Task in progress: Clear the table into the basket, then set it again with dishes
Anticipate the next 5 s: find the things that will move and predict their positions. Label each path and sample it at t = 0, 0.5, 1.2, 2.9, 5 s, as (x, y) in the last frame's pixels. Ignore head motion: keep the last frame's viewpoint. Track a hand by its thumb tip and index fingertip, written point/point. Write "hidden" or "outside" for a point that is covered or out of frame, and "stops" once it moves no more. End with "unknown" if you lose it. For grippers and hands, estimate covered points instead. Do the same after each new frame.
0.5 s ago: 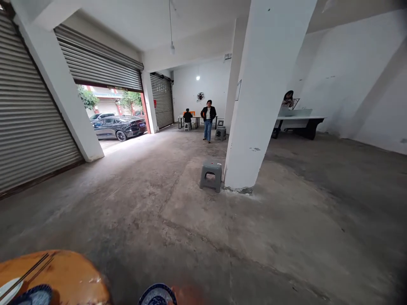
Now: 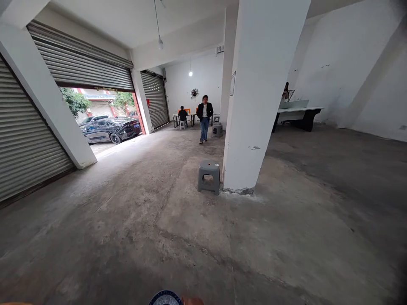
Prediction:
small blue-and-white dish stack: outside (127, 304) outside outside hidden

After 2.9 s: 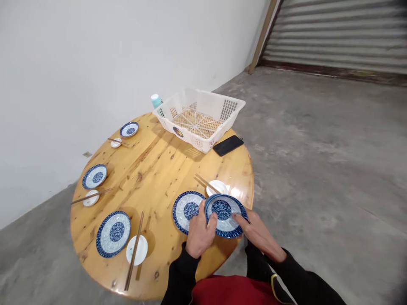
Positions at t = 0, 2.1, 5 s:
small blue-and-white dish stack: (225, 214) (200, 109) hidden
left hand: (213, 213)/(207, 201) (200, 110)/(197, 117) (291, 247)/(287, 241)

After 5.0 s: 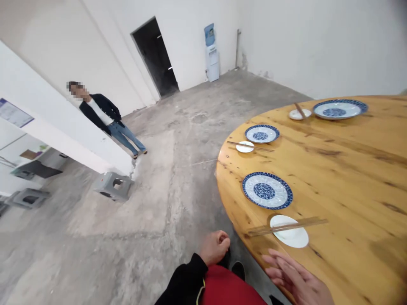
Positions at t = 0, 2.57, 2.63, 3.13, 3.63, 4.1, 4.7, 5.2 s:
large blue-and-white plate: (340, 109) (340, 109) (340, 109) (340, 109) (351, 105) (348, 107) (389, 79) outside
right hand: (273, 255)/(267, 252) (222, 98)/(221, 100) (223, 94)/(223, 97) (268, 85)/(269, 90) (343, 107)/(336, 108) (344, 111)/(339, 108) (382, 72)/(368, 80) outside

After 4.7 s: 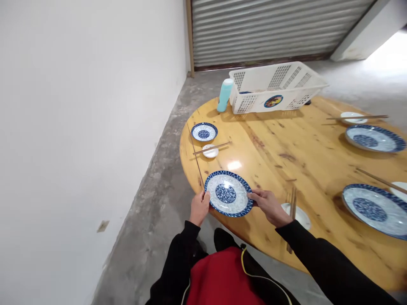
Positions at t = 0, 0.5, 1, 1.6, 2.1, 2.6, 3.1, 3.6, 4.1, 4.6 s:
large blue-and-white plate: (228, 193) (208, 160) (204, 130) (205, 129) (203, 131) (206, 124) (225, 148) outside outside outside
left hand: (209, 192)/(206, 201) (193, 163)/(190, 169) (193, 133)/(190, 139) (195, 130)/(191, 132) (196, 129)/(190, 131) (198, 120)/(194, 126) (215, 139)/(206, 143) (287, 296)/(264, 278) outside/(339, 293) (403, 275)/(373, 272)
right hand: (247, 193)/(250, 199) (222, 161)/(223, 167) (215, 135)/(214, 139) (216, 139)/(214, 143) (217, 137)/(217, 143) (217, 132)/(215, 135) (242, 163)/(239, 170) outside outside outside

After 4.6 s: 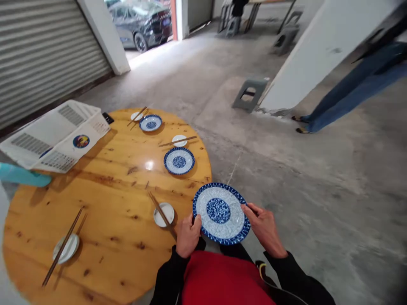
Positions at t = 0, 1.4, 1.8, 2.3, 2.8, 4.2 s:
large blue-and-white plate: (221, 213) (183, 165) (181, 165) (185, 165) (208, 143) (185, 107)
left hand: (200, 215)/(197, 226) (173, 174)/(178, 178) (172, 174)/(173, 181) (173, 173)/(177, 176) (195, 149)/(197, 155) (182, 116)/(184, 118)
right hand: (241, 205)/(241, 213) (190, 153)/(189, 157) (189, 155)/(188, 157) (194, 159)/(196, 162) (217, 134)/(219, 141) (187, 100)/(192, 103)

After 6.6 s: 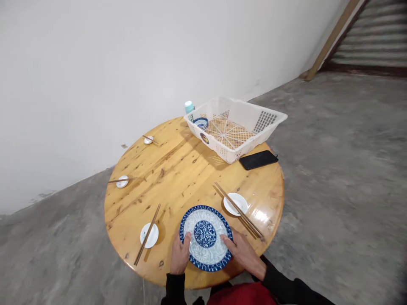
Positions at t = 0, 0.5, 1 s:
large blue-and-white plate: (205, 237) (287, 228) (324, 150)
left hand: (190, 231)/(189, 226) (266, 226)/(254, 223) (308, 159)/(297, 169)
right hand: (220, 234)/(220, 236) (307, 213)/(300, 220) (334, 141)/(328, 148)

